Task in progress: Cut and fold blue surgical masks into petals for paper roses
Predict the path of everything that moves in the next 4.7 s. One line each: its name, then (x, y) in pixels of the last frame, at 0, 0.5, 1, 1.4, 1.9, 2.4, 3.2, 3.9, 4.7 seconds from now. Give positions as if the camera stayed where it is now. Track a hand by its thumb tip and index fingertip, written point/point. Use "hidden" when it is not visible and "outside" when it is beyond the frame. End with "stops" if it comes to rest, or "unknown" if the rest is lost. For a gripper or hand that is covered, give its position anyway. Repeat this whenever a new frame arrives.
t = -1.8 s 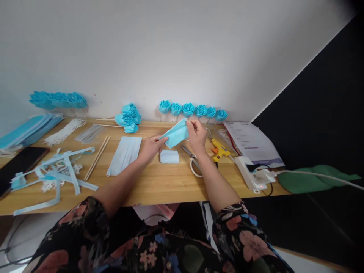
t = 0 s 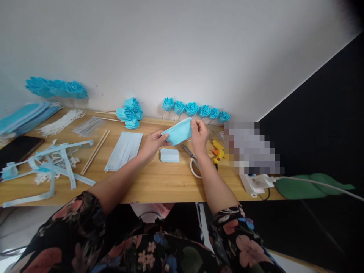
light blue mask piece: (179, 132) (182, 134) (181, 141) (182, 138) (178, 131) (180, 138) (180, 140) (178, 132) (177, 138)
left hand: (171, 134)/(170, 137) (176, 139)/(173, 142) (181, 152)/(174, 151) (177, 145)/(171, 146) (170, 134)/(167, 134) (178, 143)/(173, 143) (179, 146)/(173, 146) (170, 134)/(168, 135) (176, 141)/(172, 142)
right hand: (193, 120)/(191, 125) (194, 120)/(192, 125) (187, 123)/(186, 128) (193, 121)/(190, 125) (193, 121)/(191, 125) (188, 123)/(186, 128) (185, 124)/(185, 129) (191, 121)/(189, 126) (187, 123)/(185, 128)

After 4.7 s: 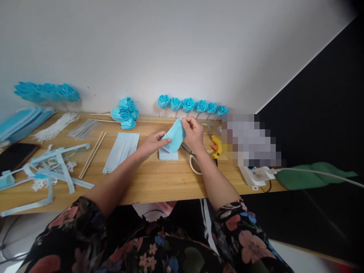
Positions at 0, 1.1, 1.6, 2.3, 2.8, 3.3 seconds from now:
light blue mask piece: (174, 136) (155, 128) (155, 134) (157, 139) stops
left hand: (173, 139)/(169, 140) (149, 118)/(150, 120) (151, 125)/(150, 129) (156, 130)/(156, 133) stops
right hand: (183, 119)/(183, 125) (158, 141)/(164, 145) (214, 111)/(210, 117) (216, 120)/(216, 122) (213, 117)/(213, 120) (217, 119)/(216, 118)

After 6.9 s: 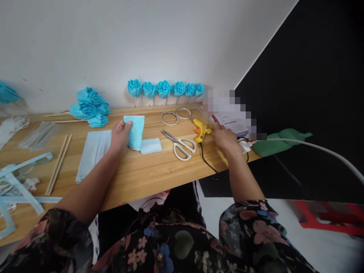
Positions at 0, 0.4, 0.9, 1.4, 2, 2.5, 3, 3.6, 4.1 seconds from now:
white power strip: (236, 150) (233, 152) (242, 144) (245, 145) stops

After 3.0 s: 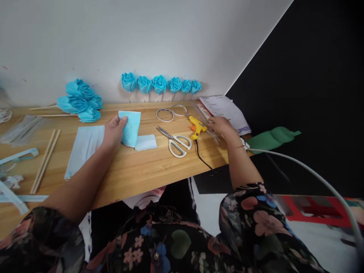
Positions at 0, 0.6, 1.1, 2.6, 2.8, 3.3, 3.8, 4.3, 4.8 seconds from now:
white power strip: (242, 143) (242, 143) (242, 143) (232, 139) (230, 139) stops

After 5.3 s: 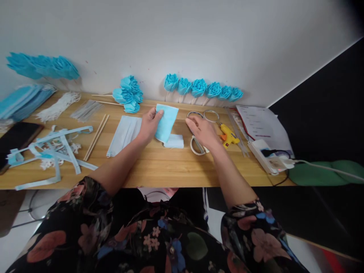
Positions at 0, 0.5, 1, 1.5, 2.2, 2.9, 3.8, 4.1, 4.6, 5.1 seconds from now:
light blue mask piece: (166, 123) (171, 122) (168, 120) (161, 116) (172, 127) (170, 130) (168, 120) (159, 114) (168, 130) (176, 124)
left hand: (165, 111)/(163, 114) (172, 116)/(167, 117) (167, 111)/(165, 115) (155, 101)/(154, 109) (175, 120)/(172, 124) (176, 120)/(170, 124) (168, 110)/(167, 113) (154, 102)/(156, 107) (171, 117)/(168, 122) (176, 123)/(173, 128)
right hand: (186, 122)/(186, 124) (183, 107)/(182, 117) (170, 118)/(170, 123) (160, 130)/(172, 136) (181, 111)/(180, 120) (177, 114)/(177, 122) (169, 120)/(170, 122) (161, 131)/(171, 136) (175, 114)/(173, 118) (186, 107)/(185, 115)

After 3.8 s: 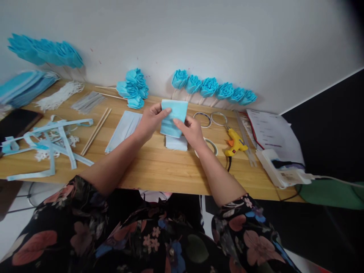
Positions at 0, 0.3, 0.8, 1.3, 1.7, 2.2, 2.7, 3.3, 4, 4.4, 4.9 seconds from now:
light blue mask piece: (173, 118) (163, 112) (172, 129) (181, 124) (185, 122) (185, 122) (179, 124) (165, 110) (174, 132) (181, 125) (183, 125)
left hand: (174, 108)/(172, 111) (159, 97)/(160, 104) (176, 116)/(173, 121) (181, 123)/(177, 127) (183, 129)/(177, 130) (182, 130)/(175, 131) (181, 117)/(179, 114) (159, 96)/(161, 104) (177, 119)/(176, 123) (180, 123)/(175, 127) (182, 124)/(175, 127)
right hand: (174, 119)/(174, 121) (164, 129)/(174, 136) (182, 113)/(179, 117) (194, 107)/(192, 115) (203, 103)/(197, 112) (200, 105)/(196, 111) (186, 112)/(184, 116) (167, 126)/(172, 131) (180, 115)/(178, 115) (192, 107)/(190, 114) (195, 106)/(192, 112)

